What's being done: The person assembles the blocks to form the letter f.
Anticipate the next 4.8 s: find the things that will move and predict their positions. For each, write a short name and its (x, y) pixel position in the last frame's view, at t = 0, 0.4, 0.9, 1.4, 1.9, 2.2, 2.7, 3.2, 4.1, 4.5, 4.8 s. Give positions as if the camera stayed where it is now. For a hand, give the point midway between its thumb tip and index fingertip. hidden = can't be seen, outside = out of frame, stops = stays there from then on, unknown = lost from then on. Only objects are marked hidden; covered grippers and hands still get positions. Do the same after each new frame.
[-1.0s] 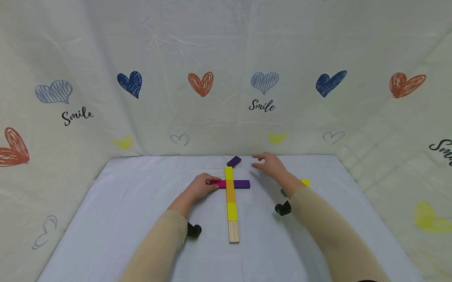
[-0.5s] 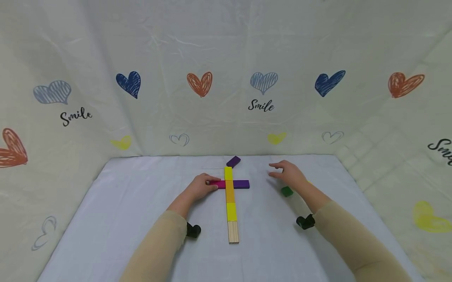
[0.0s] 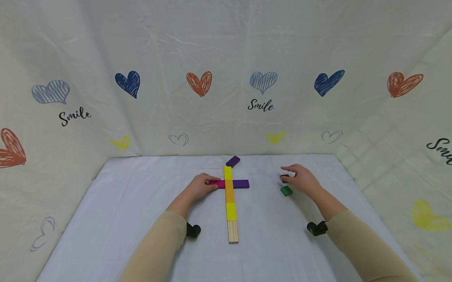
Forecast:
small purple square block: (285, 178) (285, 178) (285, 178) (285, 178) (284, 172) (277, 168) (261, 163) (249, 160) (246, 159) (244, 158) (243, 157)
right hand: (288, 174) (290, 177) (289, 179) (291, 179) (289, 173) (283, 170) (266, 164) (254, 160) (253, 160) (251, 159) (249, 158)

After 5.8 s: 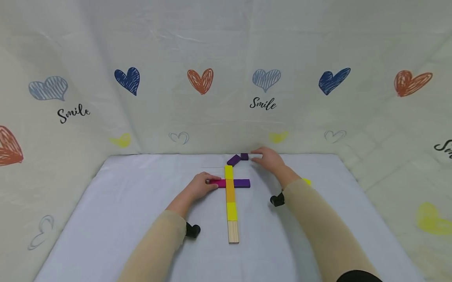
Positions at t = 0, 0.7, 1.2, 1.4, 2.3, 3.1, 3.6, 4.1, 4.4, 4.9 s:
small yellow square block: (307, 182) (307, 182) (307, 182) (307, 182) (304, 183) (295, 176) (286, 167) (270, 161) (262, 161) (258, 160)
right hand: (258, 157) (282, 166) (304, 179) (309, 181) (312, 183) (303, 178) (295, 170) (278, 164) (270, 162) (265, 161)

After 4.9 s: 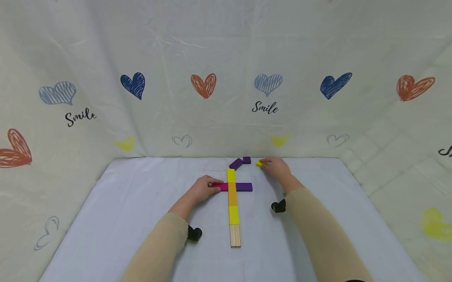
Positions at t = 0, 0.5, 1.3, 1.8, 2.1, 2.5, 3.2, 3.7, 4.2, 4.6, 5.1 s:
right hand: (268, 164) (268, 162) (266, 164) (268, 163) (266, 164) (263, 162) (262, 162) (263, 161) (269, 164) (280, 172) (295, 187)

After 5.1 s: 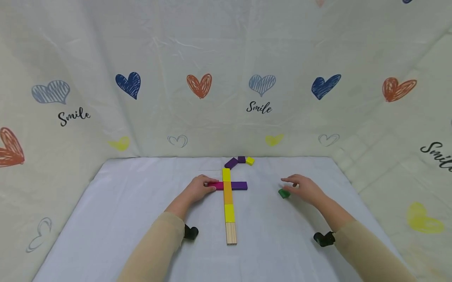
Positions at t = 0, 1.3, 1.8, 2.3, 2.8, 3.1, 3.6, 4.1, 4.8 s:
small green square block: (284, 193) (281, 189) (274, 180) (263, 173) (257, 169) stops
right hand: (289, 185) (288, 190) (281, 182) (270, 174) (263, 170) stops

